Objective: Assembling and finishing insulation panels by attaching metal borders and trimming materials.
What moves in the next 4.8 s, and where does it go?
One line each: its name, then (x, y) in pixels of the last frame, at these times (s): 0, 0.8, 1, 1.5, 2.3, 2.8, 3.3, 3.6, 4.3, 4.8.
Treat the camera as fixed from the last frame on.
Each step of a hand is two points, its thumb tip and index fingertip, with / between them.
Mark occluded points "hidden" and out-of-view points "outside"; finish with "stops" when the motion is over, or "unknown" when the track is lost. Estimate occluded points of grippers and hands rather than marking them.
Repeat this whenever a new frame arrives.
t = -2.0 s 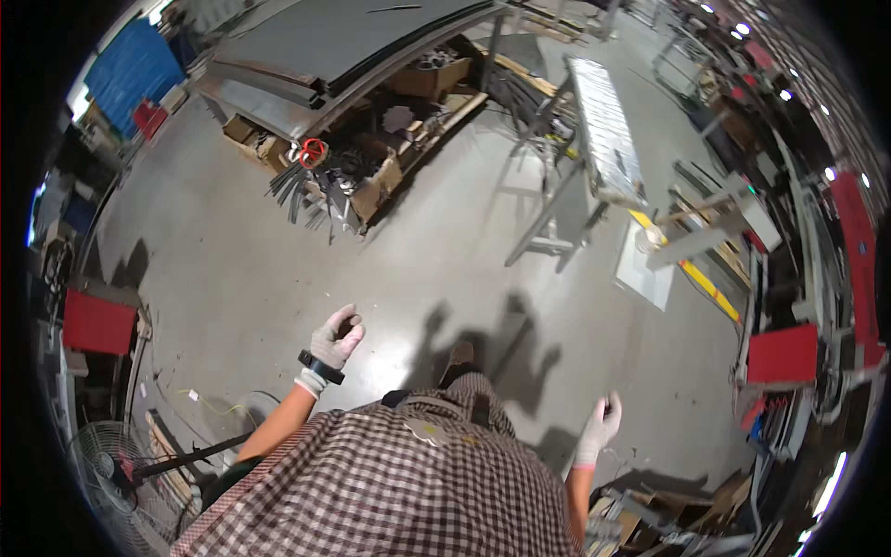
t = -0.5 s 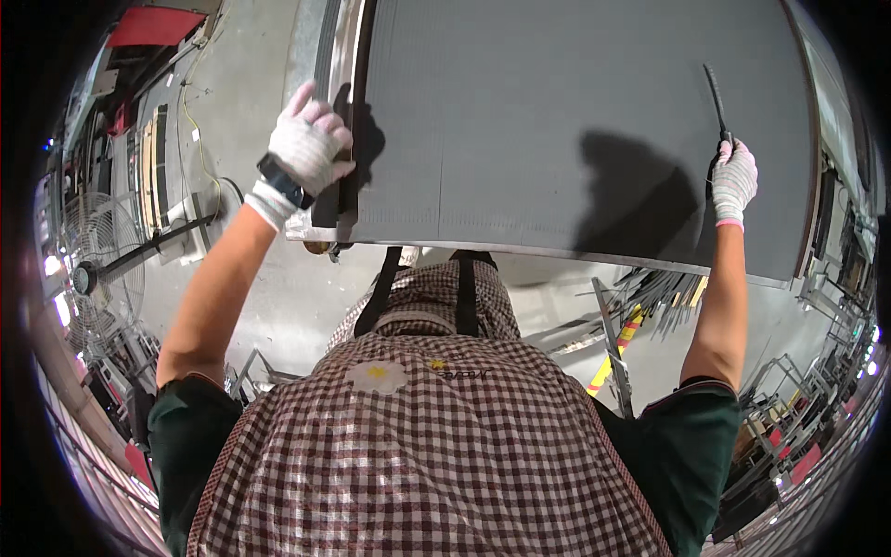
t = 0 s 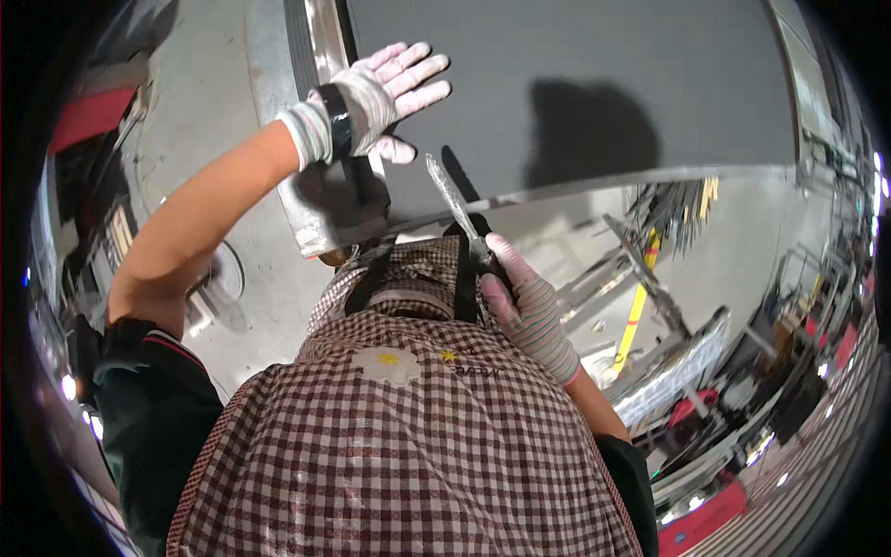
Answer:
long knife with wooden handle: (462, 216) (341, 269) (347, 255) (369, 251) (379, 231) (395, 227) (402, 241) (413, 227) hidden hidden
left hand: (403, 152)/(442, 81) (416, 158)/(452, 91) (415, 155)/(444, 89) (411, 165)/(444, 89) (421, 165)/(455, 92) (418, 174)/(449, 100) (415, 184)/(440, 108) (421, 178)/(450, 105) (429, 173)/(465, 103) (425, 160)/(463, 94)
right hand: (490, 279)/(497, 236) (443, 291)/(444, 256) (441, 279)/(448, 257) (439, 275)/(456, 270) (430, 244)/(447, 238) (435, 236)/(447, 235) (430, 249)/(447, 251) (432, 241)/(449, 242) (435, 234)/(447, 227) (435, 264)/(444, 257)

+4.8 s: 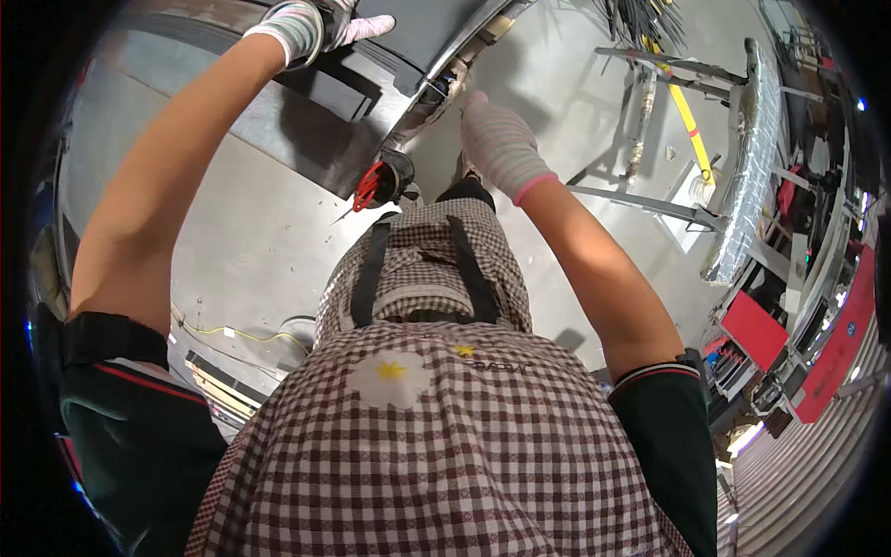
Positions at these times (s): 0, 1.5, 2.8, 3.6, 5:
long knife with wooden handle: hidden (429, 84) outside stops
bundle of dark foam strips: hidden hidden (345, 35) (339, 30) (423, 88)
right hand: (474, 120)/(478, 113) (470, 112)/(469, 108) (428, 31)/(432, 40) (411, 29)/(428, 35) (459, 137)/(467, 144)

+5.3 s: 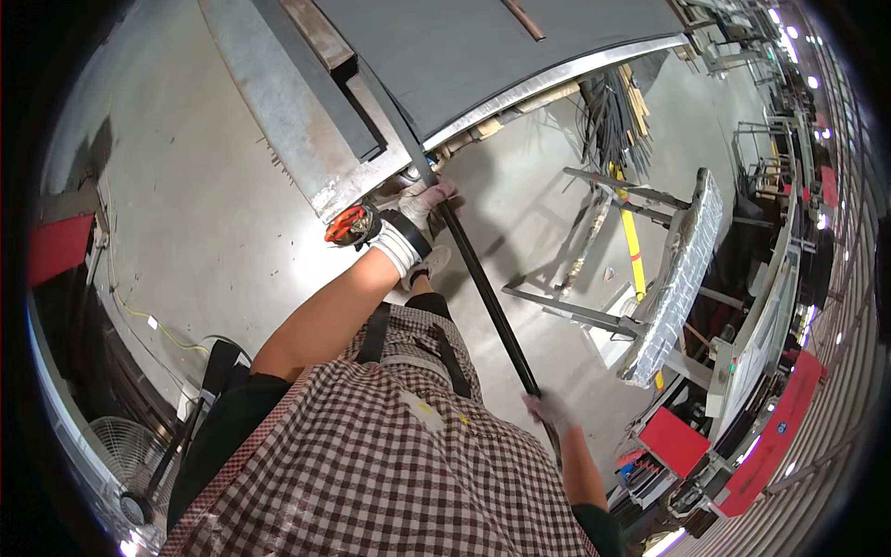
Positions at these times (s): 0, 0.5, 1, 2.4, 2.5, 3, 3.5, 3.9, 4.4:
bundle of dark foam strips: (480, 278) (545, 349) (580, 244) hidden hidden hidden hidden hidden hidden
long metal bar: (317, 32) (317, 32) (317, 32) (318, 1) (322, 7) outside (333, 18) (350, 52) (365, 65)
left hand: (443, 187)/(442, 183) (510, 347)/(510, 336) (532, 237)/(546, 184) (311, 94)/(304, 89) (317, 99)/(312, 94) (335, 102)/(328, 98) (329, 90)/(321, 90) (328, 94)/(316, 94) (341, 146)/(338, 140)
right hand: (522, 396)/(527, 405) (534, 375)/(530, 374) (601, 229)/(594, 238) (370, 66)/(364, 58) (375, 76)/(373, 71) (363, 64)/(363, 63) (418, 148)/(415, 148) (484, 232)/(473, 206) (455, 216)/(448, 199)

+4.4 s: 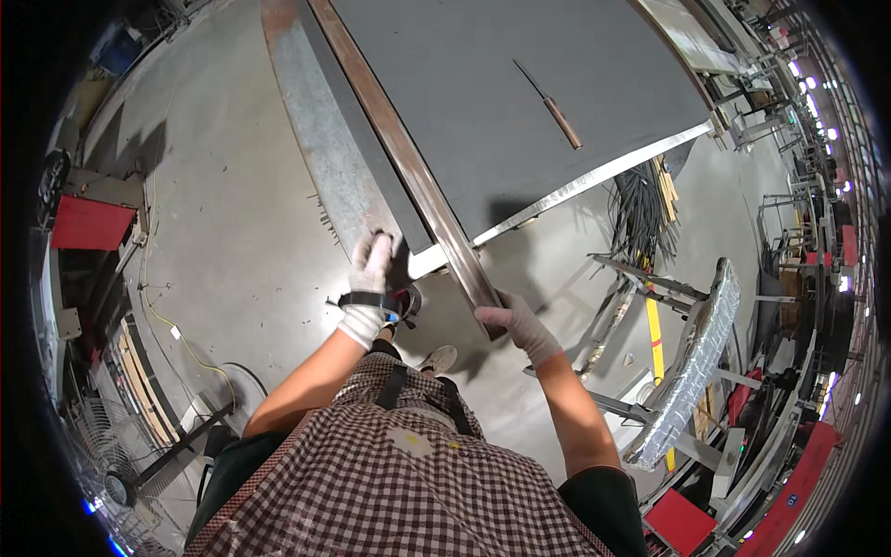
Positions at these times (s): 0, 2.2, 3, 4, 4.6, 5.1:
long knife with wooden handle: (551, 104) (551, 104) (551, 104) (551, 104) (555, 145) (493, 247)
long metal bar: (411, 167) (352, 183) (363, 183) (360, 163) (368, 159) (413, 126)
left hand: (383, 236)/(380, 227) (330, 103)/(348, 113) (340, 83)/(312, 78) (363, 152)/(348, 126) (385, 212)/(336, 165) (401, 295)/(390, 271)
right hand: (480, 315)/(475, 294) (486, 419)/(493, 402) (463, 345)/(477, 337) (561, 152)/(580, 125) (572, 185)/(572, 164) (533, 297)/(524, 256)

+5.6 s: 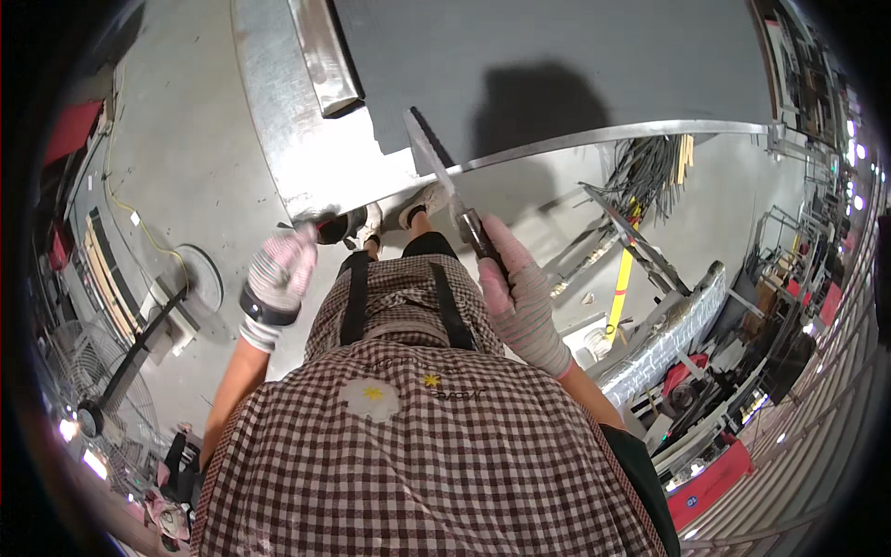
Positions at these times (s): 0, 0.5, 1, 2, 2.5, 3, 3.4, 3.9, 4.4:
long knife with wooden handle: (459, 206) (512, 201) (494, 196) (494, 206) (479, 159) (487, 148) (495, 151) (481, 182) (470, 148)
left hand: (307, 254)/(311, 234) (465, 70)/(477, 16) unknown
right hand: (487, 266)/(493, 218) (517, 267)/(536, 222) (497, 277)/(512, 231) (511, 275)/(518, 229) (488, 222)/(498, 173) (498, 193)/(506, 179) (500, 182)/(509, 172) (488, 224)/(497, 209) (477, 205)/(484, 189)

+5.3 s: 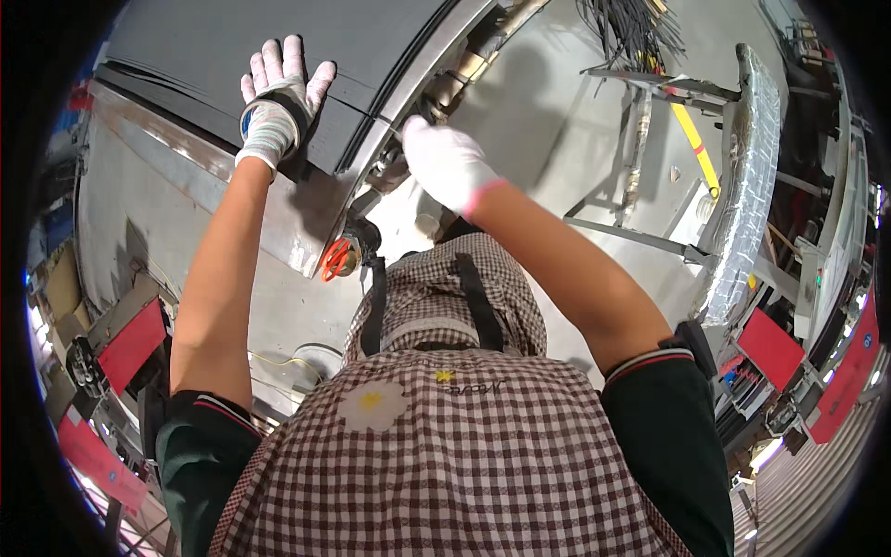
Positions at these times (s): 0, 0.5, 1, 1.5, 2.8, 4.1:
long knife with wooden handle: (391, 127) (417, 148) (535, 186) hidden (453, 121) (522, 185)
right hand: (422, 147)/(425, 142) (447, 171)/(451, 170) (528, 199)/(546, 187) (426, 27)/(424, 18) (520, 169)/(514, 138) (558, 204)/(562, 183)

